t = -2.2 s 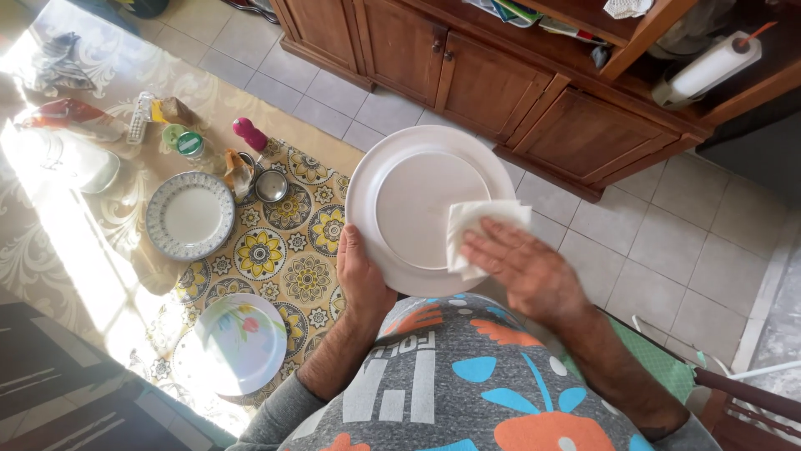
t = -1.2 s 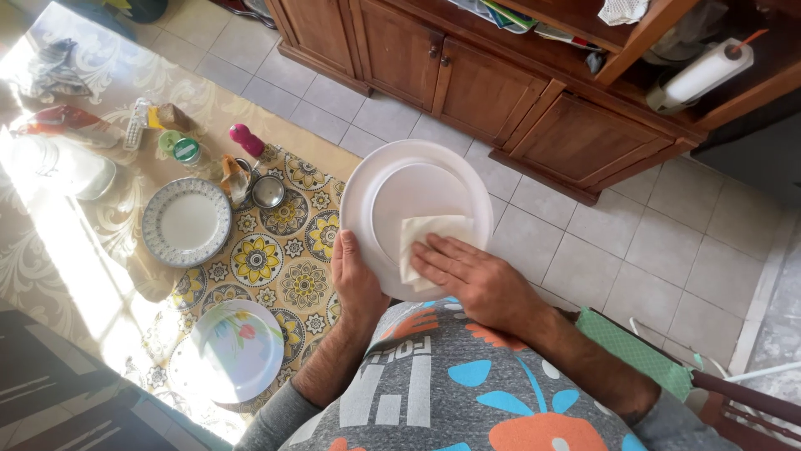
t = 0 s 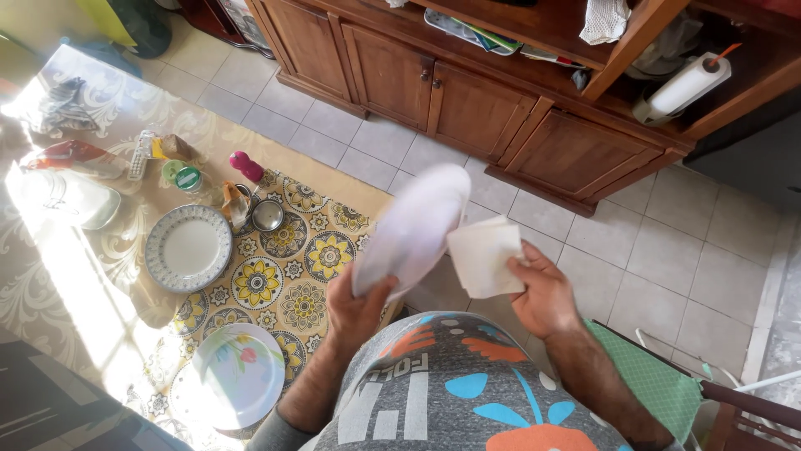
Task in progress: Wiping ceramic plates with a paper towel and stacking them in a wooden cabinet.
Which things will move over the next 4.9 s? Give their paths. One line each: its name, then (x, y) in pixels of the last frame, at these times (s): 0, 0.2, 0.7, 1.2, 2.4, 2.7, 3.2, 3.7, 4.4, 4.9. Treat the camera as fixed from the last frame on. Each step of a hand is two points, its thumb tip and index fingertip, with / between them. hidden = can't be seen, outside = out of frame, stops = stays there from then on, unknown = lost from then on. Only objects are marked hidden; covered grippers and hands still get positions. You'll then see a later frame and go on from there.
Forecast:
white plate with tulip pattern: (412, 231) (444, 270) (441, 251) (428, 255) (432, 251) (425, 248) (421, 248) (425, 253) (441, 260) (420, 250)
folded white paper towel: (486, 257) (513, 268) (523, 262) (513, 267) (516, 262) (508, 268) (494, 265) (444, 287) (418, 203) (382, 272)
left hand: (391, 281)/(380, 260) (409, 308)/(424, 296) (409, 285)/(380, 254) (326, 269)/(385, 242) (359, 265)/(388, 252) (355, 265)/(384, 252) (353, 267)/(374, 249) (352, 269)/(373, 252) (367, 268)/(389, 257) (335, 260)/(369, 245)
right hand: (510, 264)/(494, 243) (528, 251)/(512, 234) (518, 256)/(508, 239) (506, 262)/(500, 241) (538, 254)/(528, 246) (529, 259)/(518, 252) (527, 246)/(518, 236) (454, 319)/(438, 289) (408, 266)/(407, 205) (393, 341)/(367, 276)

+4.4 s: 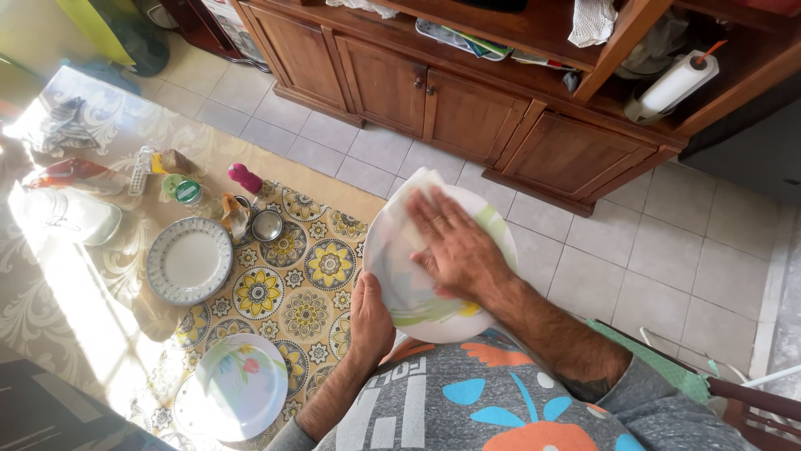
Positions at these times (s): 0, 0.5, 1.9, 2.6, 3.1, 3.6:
white plate with tulip pattern: (441, 263) (420, 253) (375, 247) (282, 299) (264, 289) (424, 244)
folded white paper towel: (416, 207) (382, 276) (391, 292) (401, 261) (358, 255) hidden
left hand: (367, 273)/(389, 261) (336, 265)/(369, 250) (298, 264)/(317, 242) (200, 311)/(231, 288) (198, 338)/(216, 308) (357, 256)/(370, 242)
right hand: (407, 270)/(405, 209) (394, 345)/(367, 280) (419, 327)/(386, 301) (428, 267)/(401, 254) (390, 290)/(373, 267) (489, 260)/(477, 245)

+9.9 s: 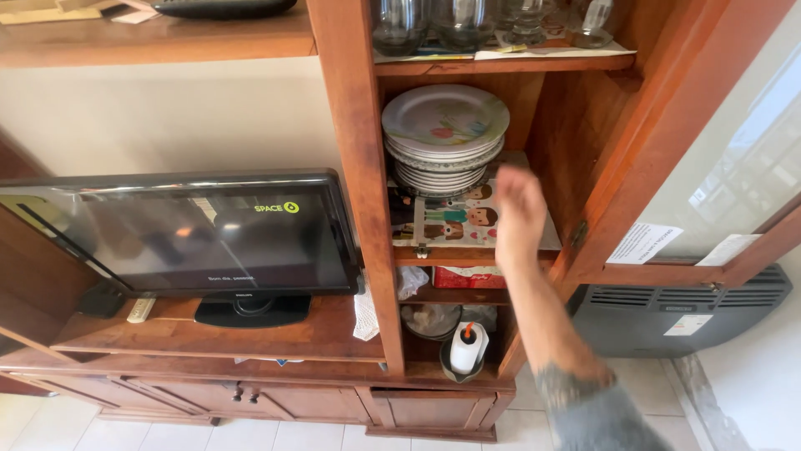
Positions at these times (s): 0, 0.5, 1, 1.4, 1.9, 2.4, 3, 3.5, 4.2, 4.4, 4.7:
right hand: (500, 191)/(500, 180) outside outside outside outside outside outside outside outside outside unknown

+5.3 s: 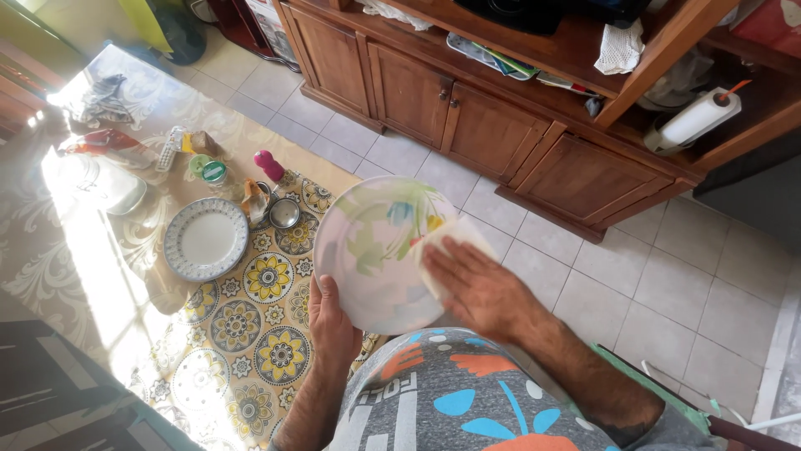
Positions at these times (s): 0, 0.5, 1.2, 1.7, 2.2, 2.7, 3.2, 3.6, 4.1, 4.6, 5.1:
white plate with tulip pattern: (389, 254) (432, 279) (377, 240) (399, 265) (402, 256) (363, 248) (407, 266) (371, 249) (383, 259) (395, 266) (371, 258)
folded white paper towel: (451, 253) (401, 218) (402, 293) (433, 227) (368, 284) (432, 257) (388, 237) (392, 285) (436, 210) (376, 274) (447, 248)
left hand: (324, 277)/(333, 255) (359, 286)/(372, 262) (306, 268)/(320, 247) (324, 272)/(338, 253) (320, 268)/(340, 246) (291, 263)/(304, 243) (332, 269)/(348, 252) (298, 263)/(312, 246) (309, 265)/(324, 249) (311, 274)/(333, 251) (295, 267)/(312, 250)
right hand: (440, 305)/(424, 259) (389, 282)/(377, 223) (423, 334)/(392, 308) (428, 271)/(413, 229) (371, 336)/(344, 285) (435, 294)/(411, 267) (384, 276)/(368, 237) (397, 319)/(376, 299) (430, 245)/(413, 212) (382, 315)/(359, 295) (450, 280)/(425, 264)

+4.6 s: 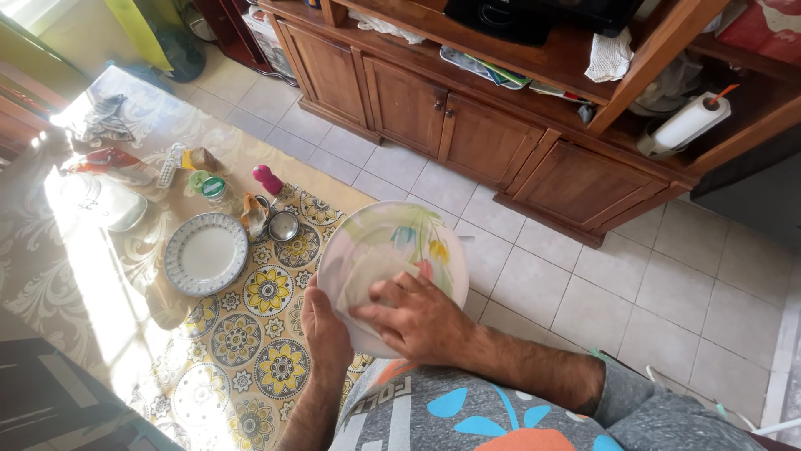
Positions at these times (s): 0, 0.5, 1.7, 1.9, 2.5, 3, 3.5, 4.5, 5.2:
white plate with tulip pattern: (393, 279) (369, 272) (365, 271) (377, 279) (410, 295) (389, 296) (374, 267) (372, 249) (363, 258)
folded white paper towel: (374, 288) (444, 260) (431, 269) (442, 239) (368, 248) (415, 228) (439, 252) (450, 241) (443, 244)
left hand: (309, 290)/(331, 265) (294, 283)/(311, 265) (294, 284)/(308, 270) (302, 285)/(316, 270) (346, 285)/(354, 268) (331, 303)/(335, 286) (311, 305)/(314, 289) (327, 295)/(330, 269) (316, 290)/(329, 270)
right hand: (381, 329)/(357, 310) (447, 291)/(423, 277) (425, 304)/(413, 294) (435, 269)/(422, 258) (363, 272)/(340, 247) (401, 245)/(415, 226) (431, 255)/(431, 240) (437, 247)/(434, 228) (434, 251)/(428, 232)

